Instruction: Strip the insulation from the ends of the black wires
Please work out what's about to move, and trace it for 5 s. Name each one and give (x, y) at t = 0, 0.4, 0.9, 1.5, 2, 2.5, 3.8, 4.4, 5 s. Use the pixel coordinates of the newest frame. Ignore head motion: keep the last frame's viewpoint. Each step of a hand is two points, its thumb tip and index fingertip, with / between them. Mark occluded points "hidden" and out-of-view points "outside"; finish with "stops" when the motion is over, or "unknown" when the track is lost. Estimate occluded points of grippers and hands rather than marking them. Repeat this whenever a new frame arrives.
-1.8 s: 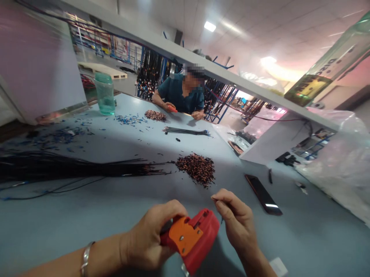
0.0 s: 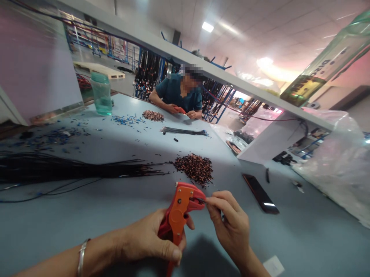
red and orange wire stripper: (177, 217) (177, 216) (177, 217) (176, 216) (176, 217) (176, 216) (168, 199) (168, 199) (189, 230)
short black wire: (208, 203) (207, 203) (208, 204) (208, 204) (208, 204) (208, 206) (210, 193) (197, 202) (192, 207)
left hand: (184, 262)/(189, 229) (183, 261)/(188, 232) (185, 260)/(190, 230) (188, 256)/(184, 242) (192, 249)/(175, 244) (195, 246)/(174, 242) (182, 216)/(176, 218) (184, 217)/(179, 220) (175, 220)/(181, 215)
right hand: (211, 203)/(205, 203) (212, 204)/(205, 205) (212, 204)/(204, 206) (212, 204)/(205, 206) (213, 204)/(205, 205) (210, 205)/(204, 207) (212, 194)/(206, 195) (199, 203)/(198, 209) (192, 211)/(195, 212)

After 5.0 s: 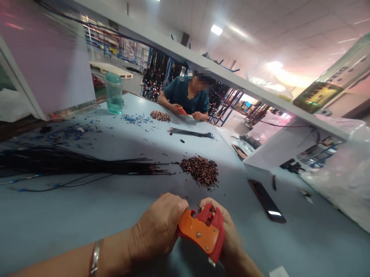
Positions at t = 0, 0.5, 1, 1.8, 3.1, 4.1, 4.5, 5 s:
red and orange wire stripper: (197, 230) (197, 230) (196, 230) (196, 231) (195, 232) (188, 214) (162, 177) (166, 182)
short black wire: (199, 208) hidden hidden hidden hidden (210, 236) (210, 223) (201, 202)
left hand: (182, 219)/(189, 216) (178, 216)/(188, 211) (178, 219)/(187, 214) (181, 218)/(189, 215) (184, 217)/(185, 220) (183, 211)/(183, 210) (174, 188)/(173, 191) (176, 194)/(175, 197)
right hand: (200, 211)/(202, 213) (195, 224)/(197, 223) (195, 222)/(197, 225) (194, 227)/(200, 230) (192, 230)/(203, 244) (200, 214)/(198, 224) (196, 218)/(190, 224) (200, 203)/(199, 209)

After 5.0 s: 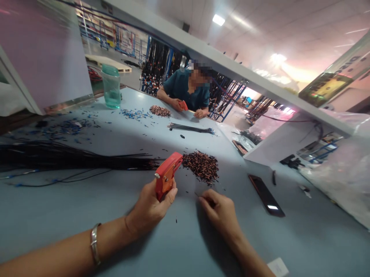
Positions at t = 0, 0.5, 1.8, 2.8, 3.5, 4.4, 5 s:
red and orange wire stripper: (166, 178) (166, 177) (164, 177) (165, 178) (191, 216) (183, 207) (184, 211)
short black wire: (201, 197) (195, 200) (231, 180) (217, 184) (215, 187) (215, 198) (213, 199)
left hand: (176, 189)/(175, 192) (175, 189)/(175, 192) (176, 188)/(175, 191) (175, 188)/(176, 192) (182, 212)/(187, 208) (190, 239)/(194, 225) (189, 248)/(194, 232)
right hand: (200, 198)/(200, 204) (197, 202)/(197, 210) (233, 182)/(230, 182) (217, 185)/(213, 188) (213, 187)/(212, 192) (216, 198)/(213, 200) (213, 200)/(211, 204)

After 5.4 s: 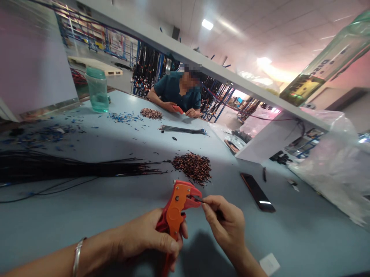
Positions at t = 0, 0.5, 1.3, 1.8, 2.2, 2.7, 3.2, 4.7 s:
left hand: (181, 253)/(185, 236) (182, 248)/(183, 234) (184, 249)/(184, 236) (184, 247)/(183, 236) (184, 246)/(184, 235) (185, 249)/(181, 241) (185, 248)/(181, 239) (192, 246)/(171, 243)

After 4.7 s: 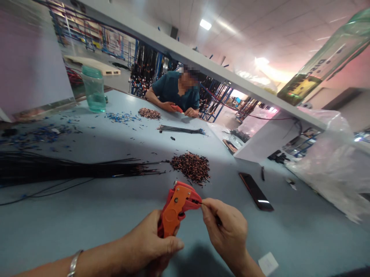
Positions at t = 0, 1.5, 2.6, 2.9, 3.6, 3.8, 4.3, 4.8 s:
red and orange wire stripper: (172, 216) (166, 203) (187, 235) (187, 235) (185, 239) (185, 239) (185, 239) (186, 243)
short black wire: (203, 205) (204, 191) (185, 216) hidden hidden hidden hidden hidden
left hand: (190, 247)/(169, 245) (179, 223)/(176, 212) (170, 214)/(178, 214) (170, 214)/(178, 213) (170, 216)/(173, 227) (171, 216)/(173, 226) (172, 217)/(172, 228) (172, 220)/(173, 228)
right hand: (205, 205)/(200, 208) (207, 195)/(202, 192) (187, 222)/(191, 228) (185, 225)/(187, 231) (181, 231)/(190, 236) (181, 229)/(189, 235) (182, 232)/(191, 237) (178, 244)/(189, 241)

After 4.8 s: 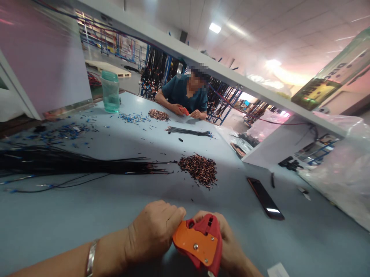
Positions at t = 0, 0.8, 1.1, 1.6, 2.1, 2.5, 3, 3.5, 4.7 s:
red and orange wire stripper: (195, 241) (171, 187) (180, 208) (182, 213) stops
short black wire: hidden (210, 197) (210, 198) (212, 203) (210, 201) (212, 203) (212, 205) stops
left hand: (181, 218)/(182, 226) (182, 206)/(178, 207) (189, 241)/(185, 225) (188, 250)/(184, 241) (189, 250)/(184, 240) (188, 250)/(184, 240) (191, 250)/(183, 240) (195, 246)/(180, 241) (196, 248)/(177, 239)
right hand: (187, 241)/(197, 240) (210, 195)/(207, 196) (209, 201)/(205, 201) (213, 201)/(211, 207) (213, 203)/(207, 203) (215, 204)/(210, 206) (215, 205)/(209, 207) stops

